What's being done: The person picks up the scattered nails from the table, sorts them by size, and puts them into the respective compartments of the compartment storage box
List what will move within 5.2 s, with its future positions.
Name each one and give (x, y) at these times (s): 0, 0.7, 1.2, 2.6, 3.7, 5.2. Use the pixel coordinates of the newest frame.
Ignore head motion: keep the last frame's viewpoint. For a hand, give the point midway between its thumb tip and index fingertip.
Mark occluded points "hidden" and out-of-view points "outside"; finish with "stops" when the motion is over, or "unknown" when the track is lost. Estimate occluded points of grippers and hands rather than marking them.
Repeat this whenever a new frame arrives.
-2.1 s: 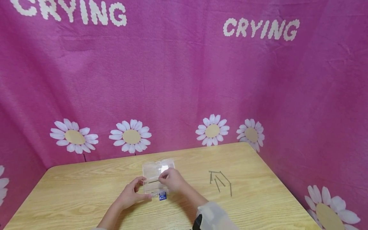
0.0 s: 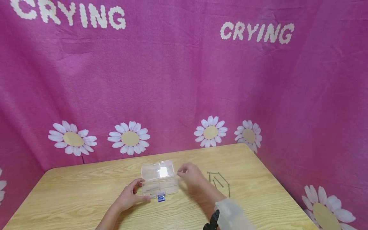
thin metal nail: (213, 173) (213, 173) (213, 173) (213, 173) (202, 172) (180, 175)
right hand: (181, 170) (203, 168) (215, 169) (217, 170) (207, 169) (186, 171)

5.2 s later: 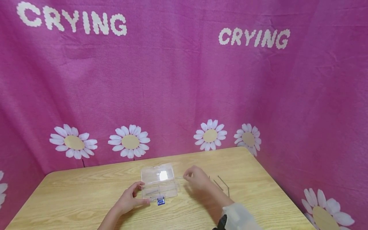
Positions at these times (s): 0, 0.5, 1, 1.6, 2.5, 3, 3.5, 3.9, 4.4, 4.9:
thin metal nail: (180, 178) (173, 180) (168, 180) (159, 183) (151, 187) (149, 190) (152, 193) stops
right hand: (186, 174) (181, 176) (176, 177) (167, 179) (159, 183) (157, 183) (161, 180) (169, 177) (184, 172) (201, 171)

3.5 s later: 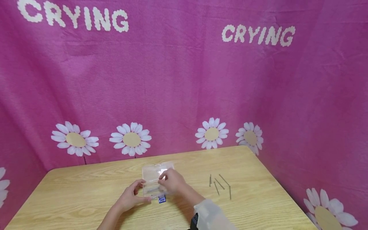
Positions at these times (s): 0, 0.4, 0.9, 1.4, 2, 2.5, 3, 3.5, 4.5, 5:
right hand: (162, 178) (170, 175) (186, 170) (202, 169) (214, 175) (213, 178) (212, 178) (211, 178) (215, 175) (212, 173)

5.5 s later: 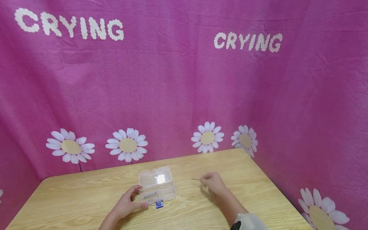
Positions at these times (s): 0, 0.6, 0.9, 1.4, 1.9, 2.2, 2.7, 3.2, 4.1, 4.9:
thin metal nail: (197, 180) (189, 179) (186, 179) (177, 181) (169, 183) (164, 184) (154, 188) (149, 192) stops
right hand: (202, 177) (196, 176) (193, 176) (185, 177) (176, 179) (171, 180) (162, 184) (156, 187) (166, 182) (191, 177)

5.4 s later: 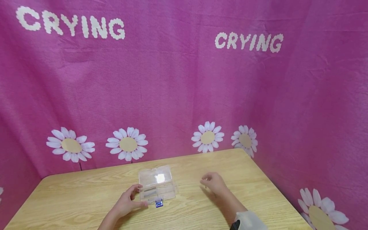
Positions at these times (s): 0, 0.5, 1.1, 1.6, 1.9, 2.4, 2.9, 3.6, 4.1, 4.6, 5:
thin metal nail: (206, 183) (206, 183) (206, 182) (203, 183) (202, 181) (198, 179) (192, 180) (183, 180) (175, 181) (166, 182) (160, 184)
right hand: (203, 177) (207, 181) (207, 184) (209, 183) (208, 181) (205, 179) (199, 179) (191, 179) (183, 179) (175, 180) (169, 182)

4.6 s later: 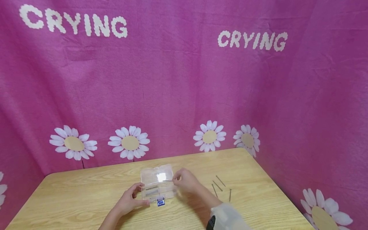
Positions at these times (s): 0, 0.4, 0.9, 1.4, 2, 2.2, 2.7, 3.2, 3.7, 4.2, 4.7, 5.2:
thin metal nail: (168, 181) (162, 183) (156, 185) (151, 187) stops
right hand: (177, 179) (171, 181) (165, 182) (161, 184) (158, 185) (158, 185) (165, 182) (175, 179) (189, 175) (203, 173) (216, 174) (223, 178)

